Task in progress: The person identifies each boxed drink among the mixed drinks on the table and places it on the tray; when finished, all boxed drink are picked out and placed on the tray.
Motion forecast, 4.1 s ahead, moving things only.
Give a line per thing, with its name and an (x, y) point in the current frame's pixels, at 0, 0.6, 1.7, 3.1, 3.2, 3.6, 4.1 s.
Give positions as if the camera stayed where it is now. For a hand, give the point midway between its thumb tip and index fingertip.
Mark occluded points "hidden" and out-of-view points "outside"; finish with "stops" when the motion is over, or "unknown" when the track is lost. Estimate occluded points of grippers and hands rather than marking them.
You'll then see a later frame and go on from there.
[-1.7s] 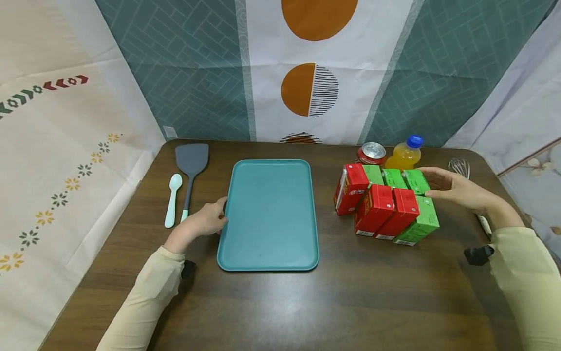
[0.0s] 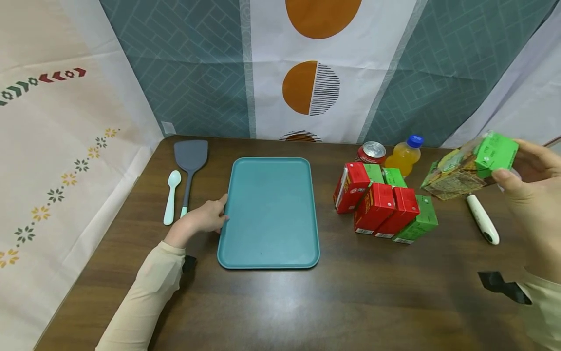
small green-topped juice box: (469, 168) (350, 166) (250, 170) (243, 163) stops
right hand: (494, 152) (364, 155) (249, 156) (258, 153) (263, 158) (325, 187) (400, 205)

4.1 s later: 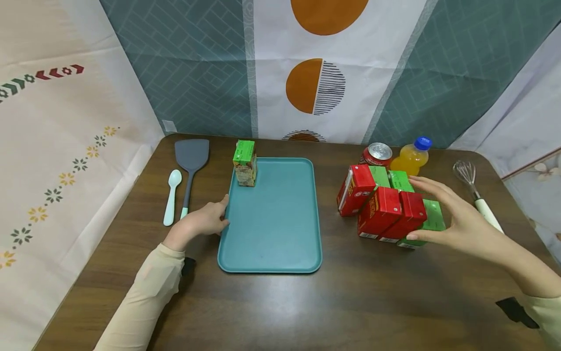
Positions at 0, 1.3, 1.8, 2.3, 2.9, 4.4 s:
green chrysanthemum tea carton: (427, 222) (427, 226) (455, 241) (472, 244) (395, 218) (277, 169)
right hand: (408, 211) (424, 221) (461, 233) (474, 239) (400, 215) (267, 158)

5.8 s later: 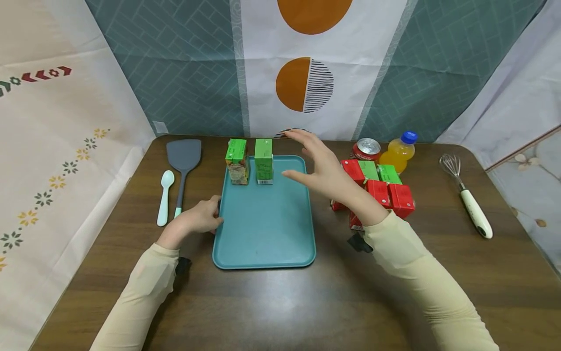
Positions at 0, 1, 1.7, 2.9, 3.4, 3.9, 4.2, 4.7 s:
red drink carton: (401, 203) (401, 203) (396, 209) (394, 229) (344, 210) (304, 176) (294, 173) (289, 167)
right hand: (283, 154) (389, 200) (394, 203) (398, 228) (348, 209) (302, 168) (291, 159) (285, 152)

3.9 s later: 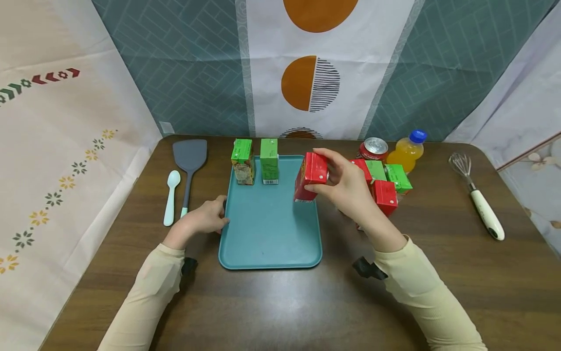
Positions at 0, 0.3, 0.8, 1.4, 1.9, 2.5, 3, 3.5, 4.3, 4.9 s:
red drink carton: (310, 176) (300, 173) (294, 167) (291, 158) stops
red drink carton: (384, 198) (384, 198) (384, 198) (384, 198) (384, 198) (384, 198) (384, 198) (384, 198) (376, 206) (375, 209)
right hand: (308, 168) (297, 159) (290, 152) (287, 143) (286, 143) (300, 152) (349, 167) (385, 183) (378, 196) (379, 200)

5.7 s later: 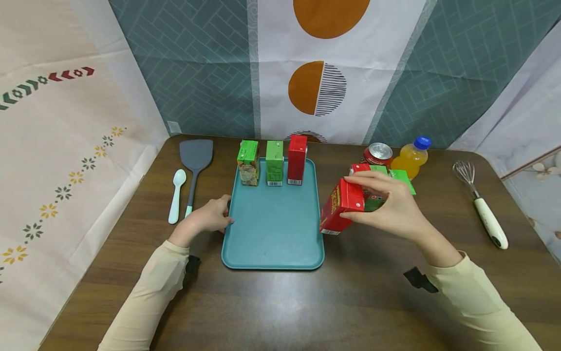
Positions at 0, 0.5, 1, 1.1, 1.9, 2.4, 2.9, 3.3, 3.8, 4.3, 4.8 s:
red drink carton: (342, 207) (298, 201) (265, 196) (259, 196) (243, 195) stops
small green-topped juice box: (401, 181) (401, 181) (401, 181) (401, 181) (401, 181) (401, 181) (401, 181) (401, 181) (401, 181) (402, 191) (402, 196)
right hand: (345, 197) (295, 189) (258, 183) (251, 184) (232, 183) (258, 195) (328, 208) (381, 206) (408, 188) (397, 188) (396, 194)

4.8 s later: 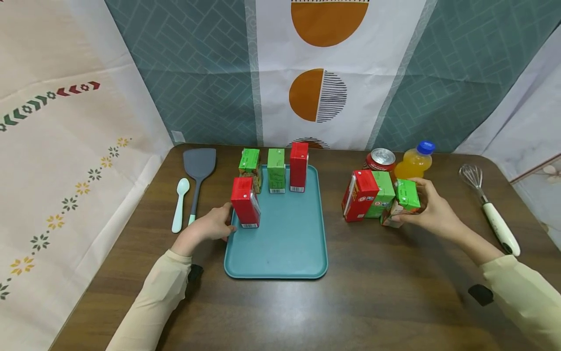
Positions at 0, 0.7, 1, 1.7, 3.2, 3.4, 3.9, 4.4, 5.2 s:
small green-topped juice box: (401, 203) (410, 217) (384, 220) (318, 202) (274, 201) stops
right hand: (400, 199) (412, 217) (387, 220) (315, 200) (269, 197) (275, 197) (318, 204) (365, 190) (374, 187)

